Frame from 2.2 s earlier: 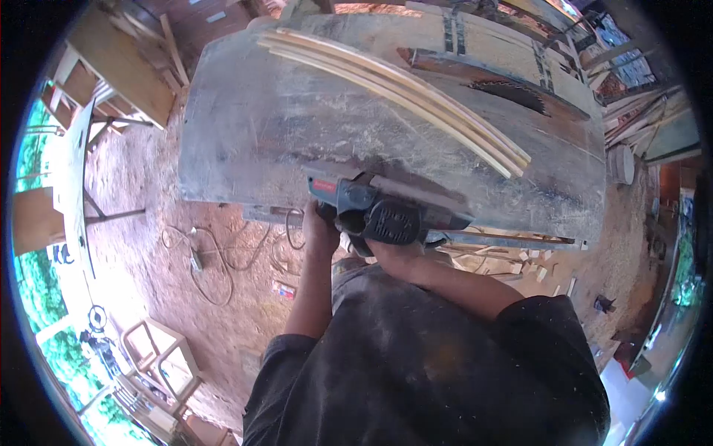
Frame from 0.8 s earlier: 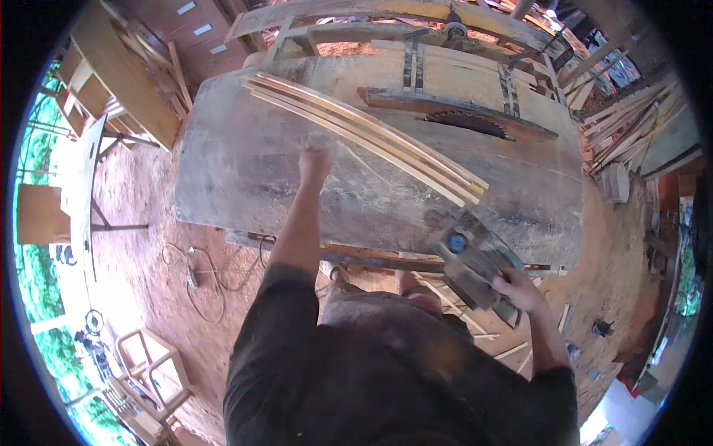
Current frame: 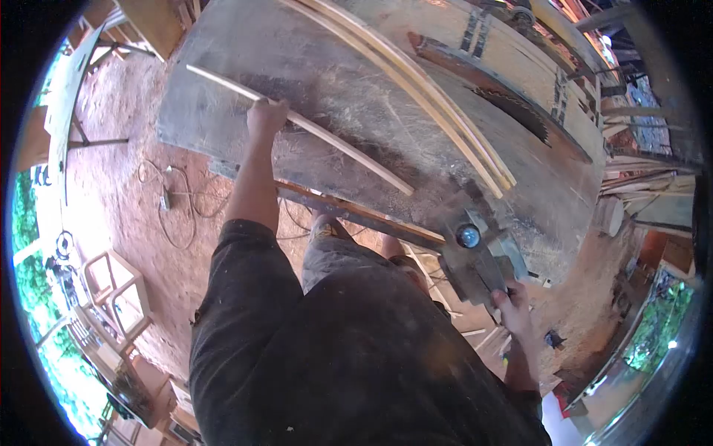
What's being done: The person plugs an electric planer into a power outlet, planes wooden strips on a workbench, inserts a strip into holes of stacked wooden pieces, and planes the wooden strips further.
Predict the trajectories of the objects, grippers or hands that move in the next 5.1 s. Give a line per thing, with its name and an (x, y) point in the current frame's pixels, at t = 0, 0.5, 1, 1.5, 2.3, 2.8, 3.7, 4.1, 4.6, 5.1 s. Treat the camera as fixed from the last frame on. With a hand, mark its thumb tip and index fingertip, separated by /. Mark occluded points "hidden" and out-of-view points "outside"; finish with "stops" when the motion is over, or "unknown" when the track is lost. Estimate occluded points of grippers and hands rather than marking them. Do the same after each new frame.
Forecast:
gray electric planer: (477, 252) (421, 218) (406, 218) (411, 214) (387, 193) (406, 198) (495, 241) (497, 233) (496, 234) (487, 238)
left hand: (282, 94)/(267, 102) (253, 88)/(253, 90) (249, 85)/(251, 89) (248, 87)/(251, 91) (249, 85)/(252, 90) (247, 82)/(246, 85) (494, 189)/(483, 199) (487, 175)/(488, 186) (501, 190)/(489, 200) (503, 211)/(486, 209)
right hand: (493, 292)/(492, 284) (449, 253)/(448, 249) (432, 254)/(434, 248) (437, 247)/(438, 245) (411, 220)/(414, 222) (438, 222)/(438, 222) (504, 265)/(518, 244) (506, 257)/(518, 235) (507, 258)/(517, 237) (500, 264)/(513, 247)

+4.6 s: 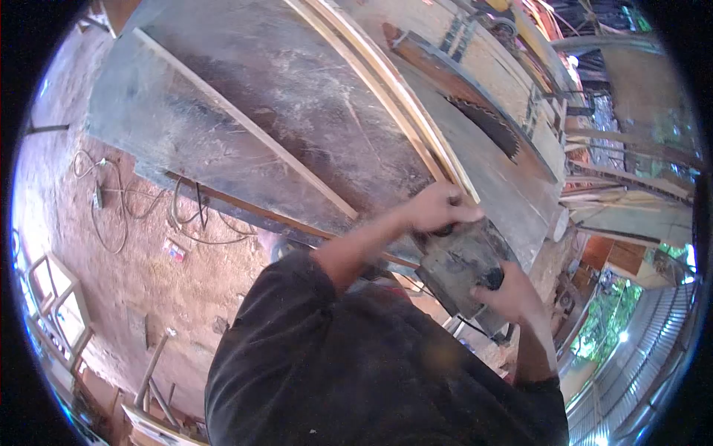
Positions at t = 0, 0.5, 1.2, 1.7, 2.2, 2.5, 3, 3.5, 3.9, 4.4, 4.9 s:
gray electric planer: (466, 263) (455, 267) (408, 246) (379, 246) (376, 239) (373, 238) (355, 220) (282, 170) (320, 183) (446, 264) (443, 266)
thin wooden strip: (245, 120) (245, 120) (251, 122) (252, 117) (253, 114) (251, 116) (251, 112) (242, 105) (249, 114) (265, 131) (242, 106)
left hand: (476, 217)/(458, 224) (478, 243)/(455, 235) (187, 72)/(187, 78) (186, 72)/(189, 77) (193, 78)/(194, 83) (191, 76)/(193, 80) (191, 76)/(192, 81) (190, 74)/(192, 80) (189, 72)/(192, 77) (188, 74)/(188, 80) (315, 138)/(303, 134)
right hand: (478, 290)/(487, 265) (469, 296)/(480, 275) (428, 304)/(436, 278) (407, 295)/(410, 280) (404, 286)/(407, 272) (404, 287)/(408, 279) (386, 273)/(392, 254) (308, 207)/(317, 190) (347, 224)/(356, 194) (461, 300)/(467, 288) (446, 305)/(459, 283)

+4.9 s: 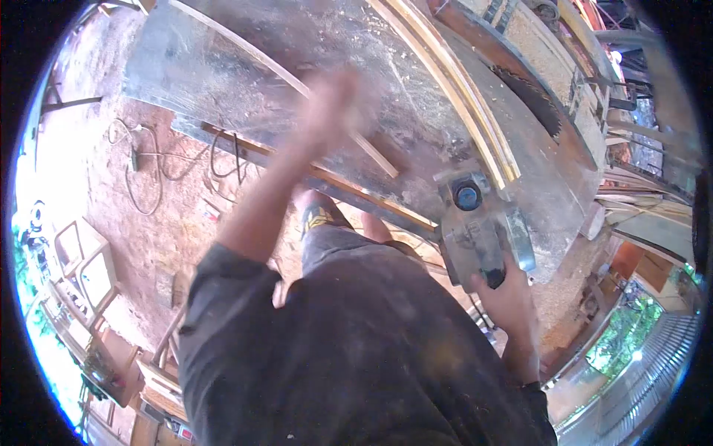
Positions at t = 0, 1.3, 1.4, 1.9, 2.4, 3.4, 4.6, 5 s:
gray electric planer: (479, 232) (468, 224) (470, 222) (391, 174) (335, 135) (233, 61) (265, 18) (242, 74)
thin wooden strip: (290, 78) (290, 78) (290, 78) (275, 64) (273, 56) (261, 68) (276, 50) (263, 34)
left hand: (357, 89)/(345, 86) (401, 115)/(387, 133) (299, 41)/(294, 50) (215, 22)/(216, 26) (207, 19)/(214, 30) (207, 19)/(212, 30) (401, 174)/(400, 167) (408, 167)/(411, 167)
right hand: (479, 274)/(494, 253) (456, 279)/(479, 253) (470, 271)/(490, 245) (411, 243)/(426, 221) (357, 185)/(370, 168) (243, 69)/(261, 59) (276, 21)/(284, 5) (260, 76)/(266, 58)

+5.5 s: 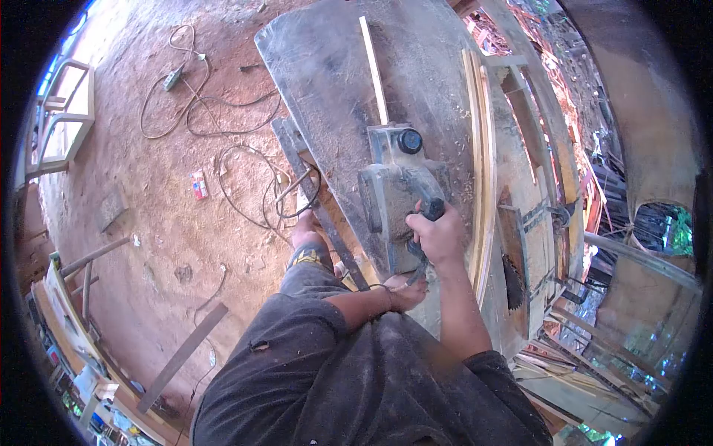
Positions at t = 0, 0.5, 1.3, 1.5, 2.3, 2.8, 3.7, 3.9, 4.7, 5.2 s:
gray electric planer: (402, 192) (390, 108) (382, 22) (438, 98) (444, 347) (440, 339) (414, 321) (413, 316) (412, 290) (404, 218)
thin wooden strip: (383, 116) (399, 215) (389, 137) (385, 134) (427, 228) (427, 228) (407, 208) (405, 203) (403, 189) (388, 168)
left hand: (419, 289)/(421, 286) (415, 300)/(417, 294) (411, 299)/(417, 295) (415, 297)/(414, 294) (473, 312)/(458, 315) (425, 153)/(417, 153) (387, 111)/(376, 114) (385, 113)/(375, 115) (383, 121)/(382, 121) (387, 113)/(376, 123)
right hand: (414, 212)/(420, 205) (404, 111)/(405, 108) (396, 24)/(401, 27) (452, 113)/(455, 106) (435, 367)/(440, 362) (434, 370)/(440, 363) (414, 359)/(419, 351) (412, 354)/(418, 346) (414, 332)/(420, 322) (412, 249)/(417, 243)

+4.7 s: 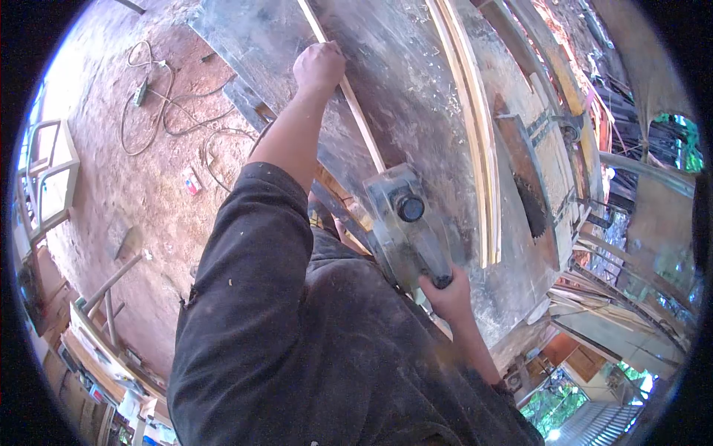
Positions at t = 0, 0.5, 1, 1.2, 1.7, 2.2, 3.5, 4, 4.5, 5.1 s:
gray electric planer: (411, 227) (374, 140) (373, 134) (380, 155) (384, 165) (335, 61) (309, 17) outside (448, 163) (458, 308)
thin wooden strip: (351, 98) (334, 86) (332, 63) (334, 72) (339, 78) (317, 33) (372, 140) (346, 76) (353, 118) (353, 118)
left hand: (334, 50)/(334, 52) (336, 40)/(329, 56) outside outside (303, 3)/(305, 7) outside/(300, 4) (408, 247)/(412, 238) (408, 244)/(411, 241) (388, 259)/(364, 264) (488, 275)/(473, 280)
right hand: (423, 276)/(429, 264) (391, 173)/(398, 166) (385, 180)/(394, 173) (391, 204)/(399, 196) (400, 212)/(409, 202) (351, 78)/(356, 74) (321, 13)/(327, 16) outside (461, 192)/(468, 175) (460, 345)/(469, 331)

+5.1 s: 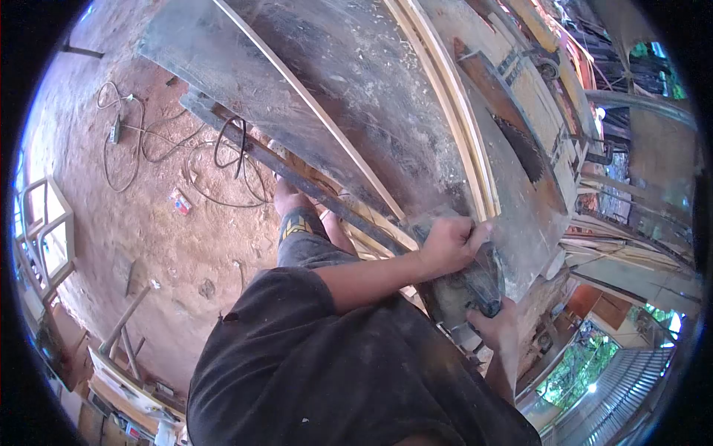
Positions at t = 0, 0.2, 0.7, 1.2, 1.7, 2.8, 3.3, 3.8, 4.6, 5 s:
gray electric planer: (460, 270) (456, 268) (425, 243) (415, 240) (403, 222) (305, 108) (225, 19) outside (471, 241) (466, 244)
thin wooden strip: (316, 107) (316, 107) (312, 99) (308, 96) (309, 94) (291, 56) (355, 130) (326, 82) (312, 94) (301, 95)
left hand: (485, 226)/(470, 235) (480, 235)/(459, 238) (263, 29)/(260, 36) (261, 37)/(261, 41) (261, 36)/(262, 43) (431, 207)/(438, 193) (418, 223)/(423, 214) (420, 225)/(424, 216) (302, 54)/(284, 66) (283, 67)/(276, 72)
right hand: (471, 311)/(479, 294) (466, 309)/(472, 295) (445, 291)/(450, 276) (437, 285)/(441, 268) (425, 270)/(430, 257) (322, 124)/(332, 117) (231, 9)/(239, 7) outside (484, 261)/(491, 252) (470, 278)/(476, 268)

